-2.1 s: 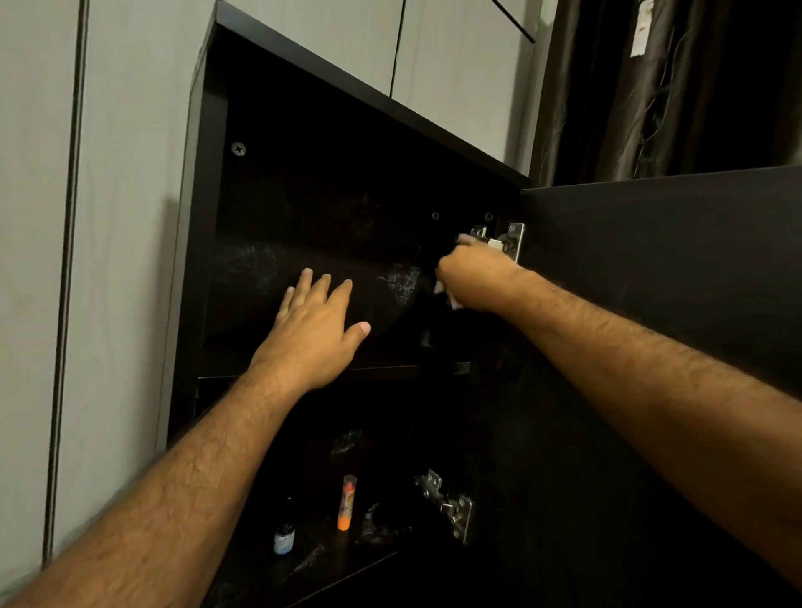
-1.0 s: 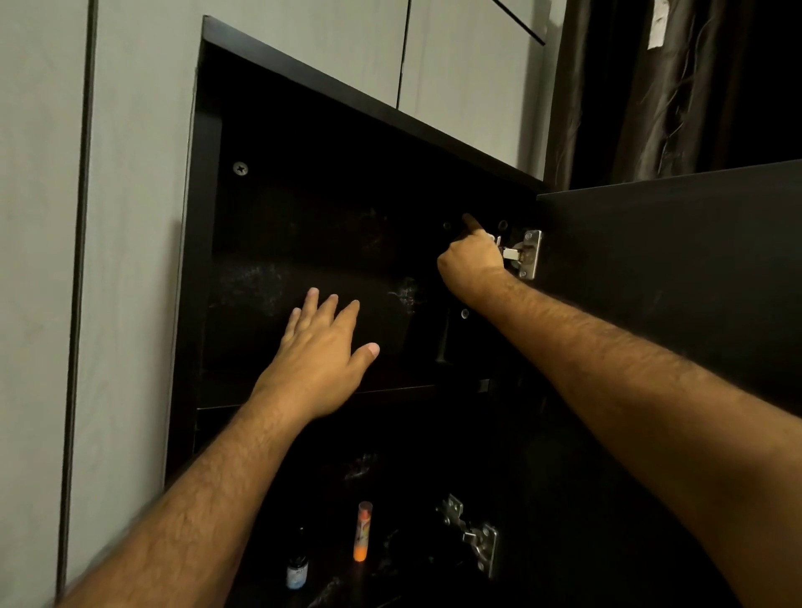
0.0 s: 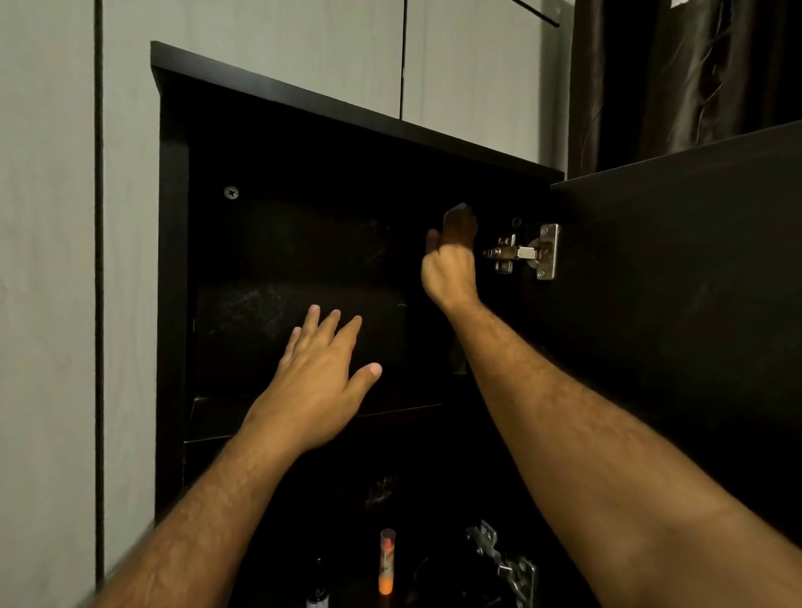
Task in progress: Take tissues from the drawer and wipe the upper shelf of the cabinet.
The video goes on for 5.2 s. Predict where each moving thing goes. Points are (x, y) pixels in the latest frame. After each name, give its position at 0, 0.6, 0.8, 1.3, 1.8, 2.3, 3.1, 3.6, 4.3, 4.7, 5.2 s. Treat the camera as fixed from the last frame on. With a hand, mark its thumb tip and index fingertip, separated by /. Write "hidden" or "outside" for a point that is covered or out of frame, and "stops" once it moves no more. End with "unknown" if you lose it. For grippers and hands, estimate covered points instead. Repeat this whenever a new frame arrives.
white tissue: (459, 211) (433, 325) (429, 344) (431, 361) (432, 291) (431, 362) (395, 358) (396, 275) (418, 230) (381, 243) (348, 238)
right hand: (433, 239)/(451, 215) (429, 348)/(440, 317) (453, 327)/(445, 317) (450, 350)/(444, 351) (440, 283)/(437, 277) (450, 345)/(448, 352) (402, 368)/(396, 360) (411, 268)/(401, 265) (430, 222)/(422, 199) (403, 255)/(390, 248) (360, 243)/(359, 245)

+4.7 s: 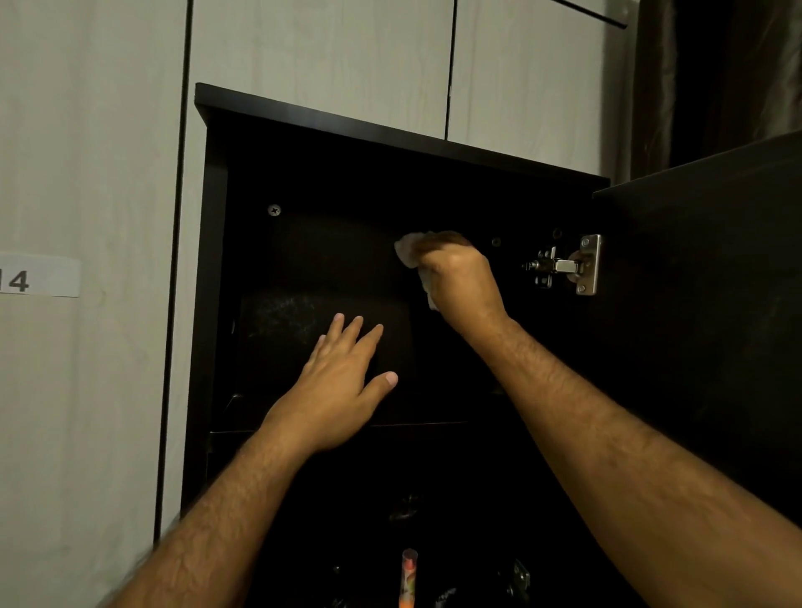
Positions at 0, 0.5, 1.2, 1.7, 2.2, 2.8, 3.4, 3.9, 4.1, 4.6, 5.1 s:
white tissue: (412, 256) (380, 251) (366, 249) (399, 288) (395, 295) (397, 288) (388, 283) (367, 327) (374, 242) (366, 303) (291, 234)
left hand: (395, 367)/(382, 314) (393, 368)/(379, 314) (386, 360)/(366, 302) (385, 362)/(360, 297) (310, 348)/(265, 251) (277, 323)/(226, 231) (280, 313)/(228, 218) (279, 309)/(223, 214) (278, 303)/(224, 210) (220, 268)/(196, 192) (218, 271)/(187, 195)
right hand: (434, 268)/(422, 262) (390, 256)/(391, 258) (382, 248)/(379, 238) (412, 291)/(412, 284) (410, 293)/(412, 293) (407, 279)/(407, 279) (400, 278)/(398, 278) (376, 320)/(376, 317) (394, 251)/(380, 246) (377, 300)/(374, 293) (313, 253)/(301, 241)

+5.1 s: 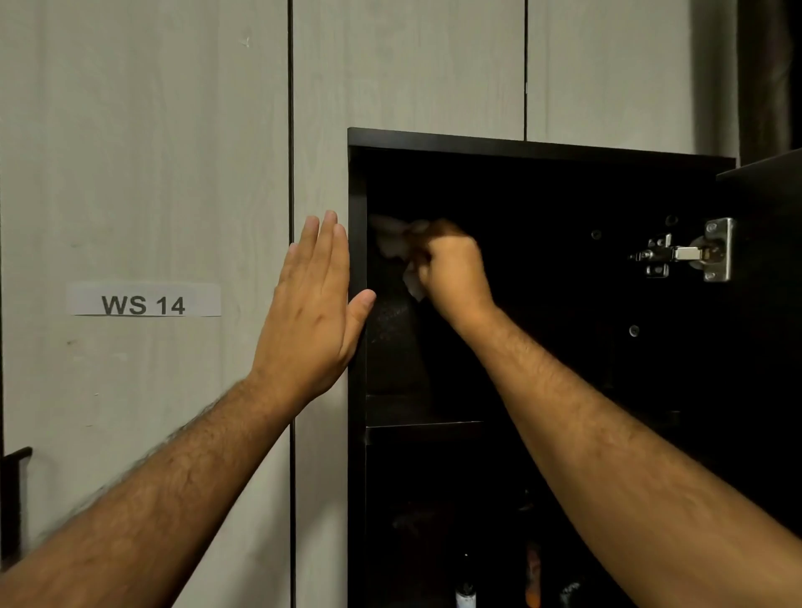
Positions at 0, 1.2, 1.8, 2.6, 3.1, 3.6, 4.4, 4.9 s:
white tissue: (401, 247) (387, 247) (383, 360) (459, 380) (371, 384) (523, 368) (582, 359) (453, 388)
left hand: (365, 287)/(334, 224) (360, 288)/(337, 228) (358, 288)/(337, 231) (360, 291)/(336, 235) (358, 293)/(333, 236) (367, 293)/(339, 233) (450, 305)/(434, 237) (439, 301)/(423, 233)
right hand: (422, 262)/(410, 252) (396, 227)/(388, 212) (379, 352)/(373, 353) (477, 382)/(462, 392) (394, 392)/(376, 400) (537, 375)/(544, 368) (585, 360)/(598, 362) (480, 395)/(472, 399)

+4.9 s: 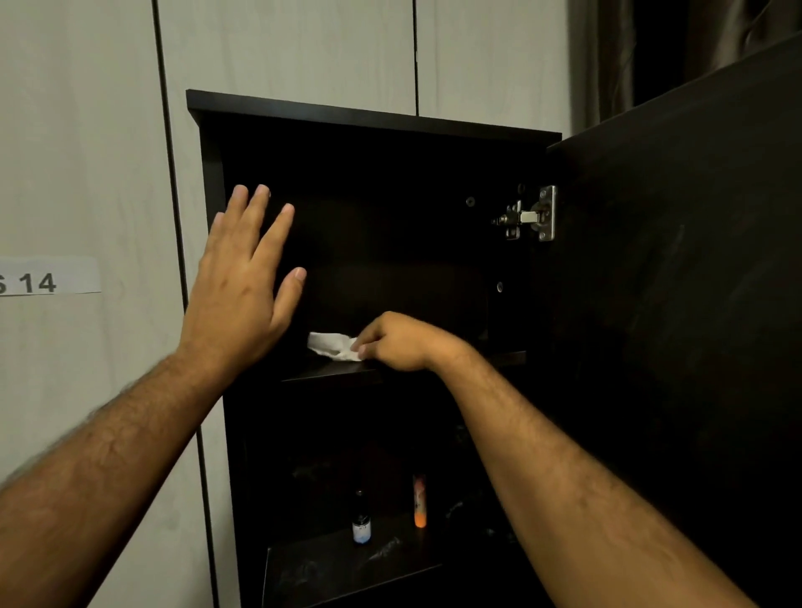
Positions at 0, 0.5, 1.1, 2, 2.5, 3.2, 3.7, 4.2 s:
white tissue: (337, 346) (273, 356) (262, 292) (240, 173) (248, 177) (267, 282) (250, 332) (247, 398)
left hand: (300, 263)/(282, 199) (234, 249)/(216, 192) (184, 263)/(154, 205) (182, 239)/(152, 182) (175, 249)/(147, 193) (172, 259)/(148, 204) (130, 275)/(103, 219) (171, 308)/(146, 256)
right hand: (361, 350)/(357, 355) (291, 357)/(285, 353) (257, 358)/(247, 345) (233, 212)/(221, 165) (230, 230)/(225, 172) (230, 346)/(242, 264) (269, 325)/(257, 312) (239, 390)/(246, 379)

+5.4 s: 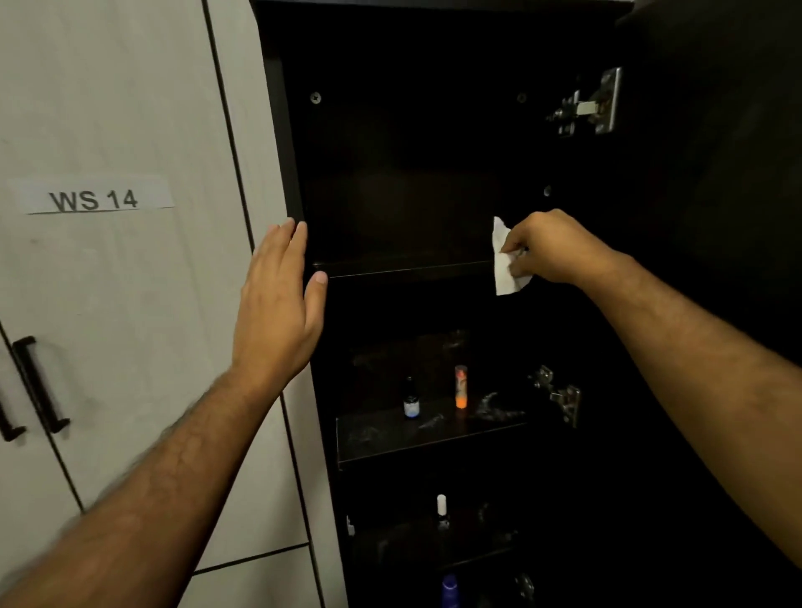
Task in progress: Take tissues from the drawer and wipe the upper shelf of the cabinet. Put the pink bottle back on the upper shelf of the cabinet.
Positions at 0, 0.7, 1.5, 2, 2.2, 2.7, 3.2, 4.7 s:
white tissue: (506, 258) (541, 247) (457, 262) (353, 291) (321, 312) (249, 464) outside outside
left hand: (318, 271)/(297, 222) (321, 288)/(295, 243) (315, 312)/(286, 270) (274, 327)/(246, 283) (256, 327)/(228, 283) (186, 468)/(197, 456) outside outside
right hand: (514, 269)/(505, 251) (561, 273)/(540, 271) (469, 270)/(453, 262) (371, 278)/(354, 276) (328, 314)/(319, 310) (251, 470)/(253, 457) outside outside

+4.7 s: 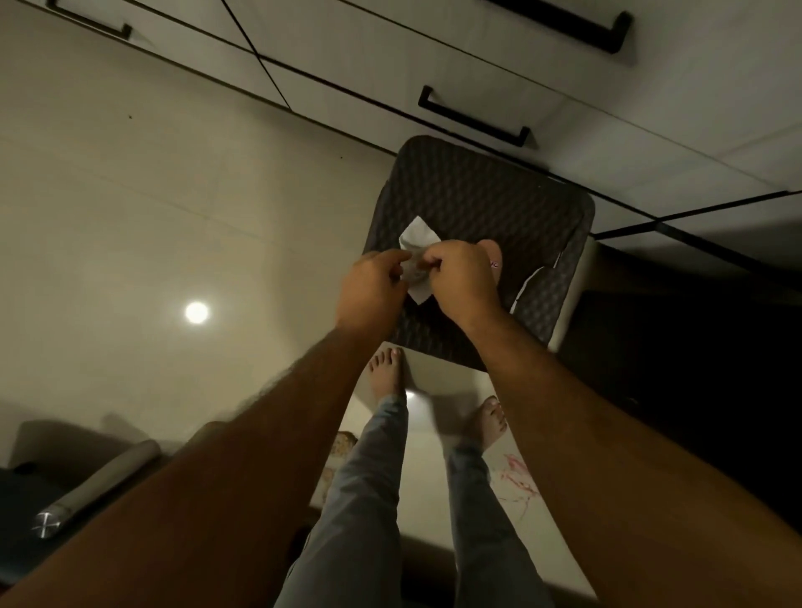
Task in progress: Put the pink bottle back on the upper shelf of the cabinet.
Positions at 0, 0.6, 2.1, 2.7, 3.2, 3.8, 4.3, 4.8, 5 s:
left hand: (404, 276)/(412, 254) (463, 274)/(466, 264) unknown
right hand: (437, 256)/(427, 253) (503, 279)/(507, 270) unknown

